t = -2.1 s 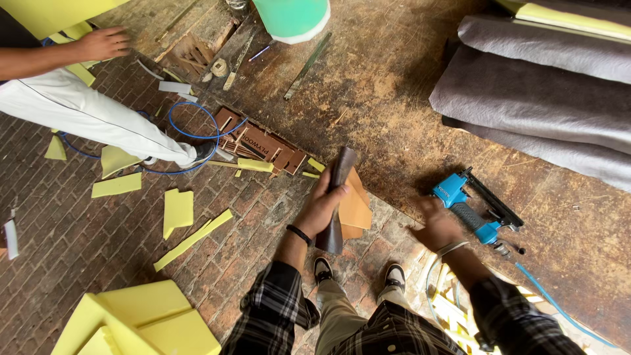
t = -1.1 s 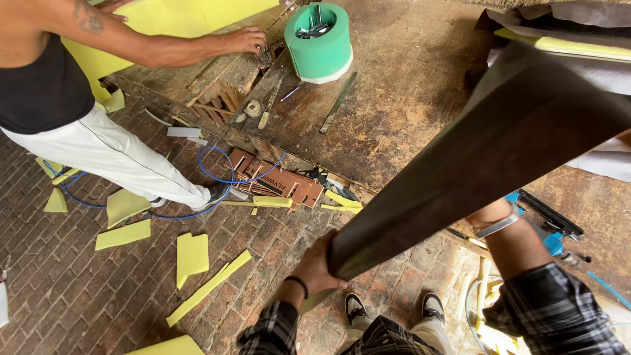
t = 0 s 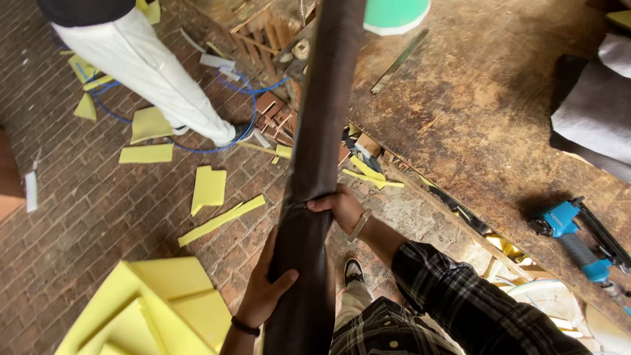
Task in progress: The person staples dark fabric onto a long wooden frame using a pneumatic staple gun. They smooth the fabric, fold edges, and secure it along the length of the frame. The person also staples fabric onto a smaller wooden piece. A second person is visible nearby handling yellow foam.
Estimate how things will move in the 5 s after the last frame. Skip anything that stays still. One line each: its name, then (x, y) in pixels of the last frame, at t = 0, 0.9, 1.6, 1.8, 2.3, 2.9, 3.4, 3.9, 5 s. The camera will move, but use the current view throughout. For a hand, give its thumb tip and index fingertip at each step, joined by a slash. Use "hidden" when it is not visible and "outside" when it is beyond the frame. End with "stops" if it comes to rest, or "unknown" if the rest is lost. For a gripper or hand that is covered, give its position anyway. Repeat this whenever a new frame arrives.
long wooden board covered in dark brown leather: (312, 177) (333, 274) (444, 229) (475, 235) (477, 235) (485, 226) (476, 216) (470, 227) (462, 215)
left hand: (297, 269)/(275, 227) (324, 248)/(319, 239) (430, 207)/(427, 218) (478, 213)/(469, 217) (467, 195)/(467, 194) (472, 237)/(471, 210) (475, 225)/(482, 200) (468, 212)/(473, 205) (464, 224)/(477, 194)
right hand: (311, 201)/(313, 191) (329, 256)/(336, 237) (460, 243)/(470, 216) (487, 245)/(492, 224) (485, 240)/(490, 222) (520, 230)/(517, 215) (496, 239)/(502, 220) (483, 229)/(491, 224) (500, 230)/(483, 230)

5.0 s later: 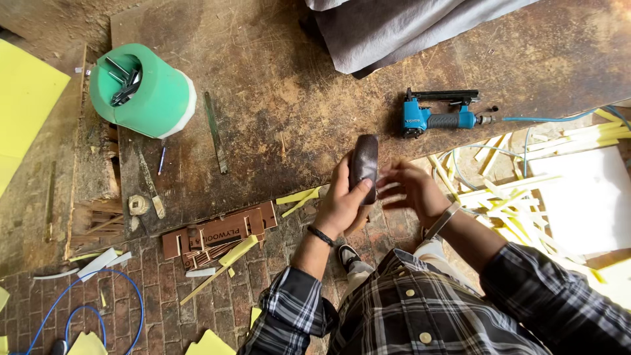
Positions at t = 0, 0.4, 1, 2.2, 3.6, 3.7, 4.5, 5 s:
long wooden board covered in dark brown leather: (365, 176) (381, 189) (367, 178) (358, 192) (357, 175) (356, 174) (374, 170) (464, 190)
blue pneumatic staple gun: (440, 112) (440, 112) (440, 112) (393, 155) (406, 169) (406, 172) (429, 176) (470, 229)
left hand: (371, 182)/(360, 151) (359, 165)/(375, 152) (373, 178)/(348, 151) (347, 181)/(315, 156) (345, 198)/(328, 172) (345, 197)/(328, 172) (367, 181)/(332, 141) (459, 186)/(454, 158)
right hand: (390, 166)/(385, 173) (398, 151)/(385, 154) (379, 161)/(364, 166) (390, 176)/(381, 160) (404, 186)/(396, 172) (404, 187)/(395, 173) (427, 194)/(429, 189) (471, 247)/(472, 240)

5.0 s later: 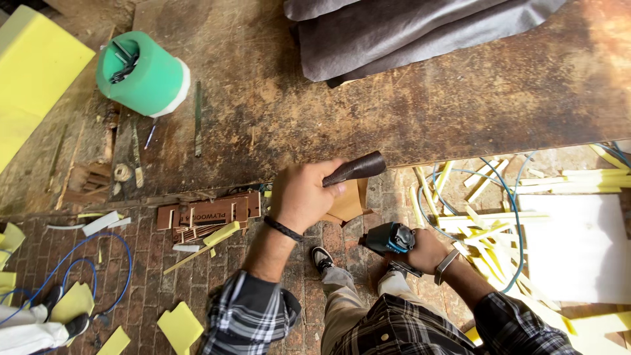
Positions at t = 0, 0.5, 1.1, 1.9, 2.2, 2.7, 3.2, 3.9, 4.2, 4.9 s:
long wooden board covered in dark brown leather: (347, 192) (401, 161) (292, 192) (410, 128) (412, 97) (374, 101) (364, 102) (365, 100) (353, 93) (392, 87)
blue pneumatic staple gun: (389, 241) (393, 265) outside (398, 199) (330, 134) (342, 123) (342, 123) (342, 123) (342, 123) (347, 105)
left hand: (341, 188)/(342, 166) (184, 133)/(188, 120) (177, 113)/(186, 105) (267, 164)/(268, 162) (276, 164)/(284, 168) (274, 161)/(284, 166) (272, 160)/(278, 161) (274, 161)/(277, 155) (257, 151)/(268, 160) (289, 152)/(292, 155)
right hand: (390, 257)/(397, 253) (392, 284)/(409, 276) (596, 216)/outside (376, 205)/(395, 212) (328, 152)/(324, 130) (282, 142)/(274, 134) (266, 145)/(266, 144) (267, 143)/(261, 140) (268, 147)/(261, 144) (346, 141)/(362, 100)

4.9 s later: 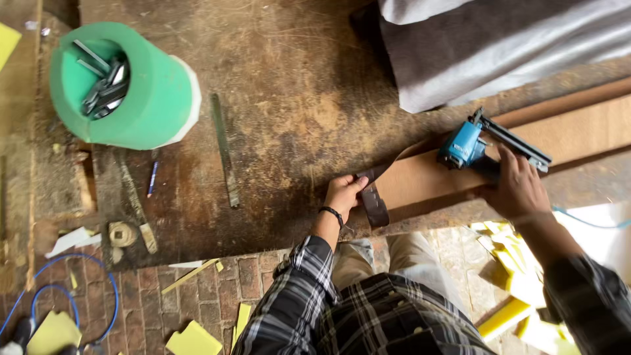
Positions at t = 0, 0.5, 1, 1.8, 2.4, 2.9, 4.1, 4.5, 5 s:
long wooden board covered in dark brown leather: (557, 135) (590, 132) (569, 133) (548, 120) (542, 129) (539, 132) (546, 142) (559, 129) (533, 143)
blue pneumatic staple gun: (488, 150) (419, 182) (403, 179) (500, 142) (500, 142) (500, 142) (500, 142) (522, 148) (429, 244)
left hand: (363, 176)/(366, 180) (383, 175)/(385, 184) (383, 173)/(386, 179) (374, 205)/(364, 201) (375, 212)/(366, 227) (375, 206)/(369, 209) (358, 186)/(368, 151) (389, 203)/(388, 161) (391, 211)/(389, 177)
right hand: (468, 192)/(503, 141) (420, 202)/(429, 205) (409, 196)/(423, 201) (422, 189)/(415, 169) (380, 200)/(376, 193) (383, 199)/(374, 194) (372, 193)/(370, 185) (476, 176)/(534, 132) (418, 271)/(425, 272)

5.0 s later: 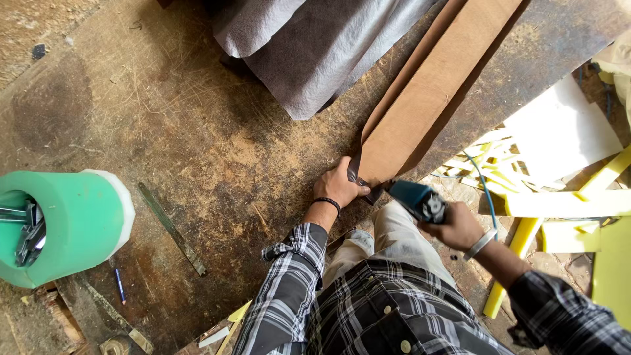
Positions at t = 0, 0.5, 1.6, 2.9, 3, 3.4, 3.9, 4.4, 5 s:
long wooden board covered in dark brown leather: (449, 64) (445, 73) (454, 75) (417, 93) (413, 97) (398, 127) (397, 123) (393, 109) (382, 127)
blue pneumatic staple gun: (416, 202) (407, 207) (390, 212) (557, 98) (562, 91) (605, 19) (586, 25) stops
left hand: (368, 192)/(351, 163) (367, 191)/(349, 157) (360, 190)/(345, 167) (484, 82)/(461, 34) (472, 91)/(449, 42) (441, 102)/(416, 70) (534, 40)/(513, 12) (531, 49)/(505, 9) (519, 53)/(504, 9)
right hand: (423, 228)/(430, 224) (412, 232)/(422, 234) (398, 235)/(404, 232) (568, 124)/(575, 89) (575, 110)/(583, 77) (591, 33)/outside (529, 76)/(519, 69) (528, 62)/(521, 72) (505, 43)/(503, 57)

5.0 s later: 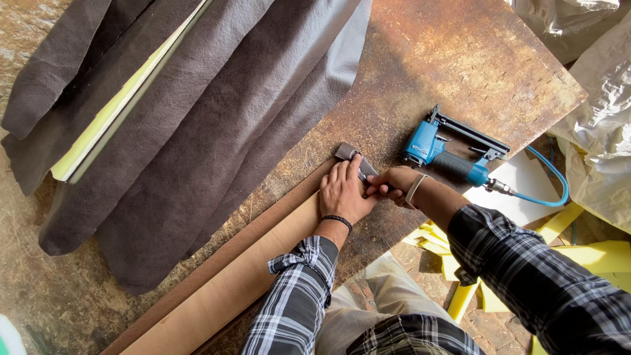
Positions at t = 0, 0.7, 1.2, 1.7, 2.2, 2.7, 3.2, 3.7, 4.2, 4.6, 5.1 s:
long wooden board covered in dark brown leather: (212, 301) (203, 309) (202, 307) (206, 309) (213, 338) (289, 303) (279, 301) (281, 290) (270, 303) (240, 308) (226, 301)
blue pneumatic staple gun: (452, 153) (426, 174) (409, 179) (439, 158) (466, 141) (466, 141) (466, 141) (466, 141) (466, 141) (459, 129) (392, 191)
left hand: (375, 193)/(354, 150) (371, 175)/(354, 150) (367, 171)/(354, 148) (367, 169)/(351, 144) (359, 203)/(348, 187) (380, 171)/(396, 182) (402, 190)/(401, 196) (393, 189)/(391, 191) (368, 182)/(359, 174) (364, 183)/(355, 168) (361, 187)/(355, 169)
right hand: (368, 175)/(368, 187) (422, 192)/(438, 184) (402, 197)/(424, 197) (428, 181)/(448, 177) (363, 193)/(379, 162) (382, 195)/(398, 194) (399, 189)/(395, 210) (385, 202)/(380, 213) (368, 187)/(359, 193) (433, 162)/(471, 116) (396, 221)/(406, 223)

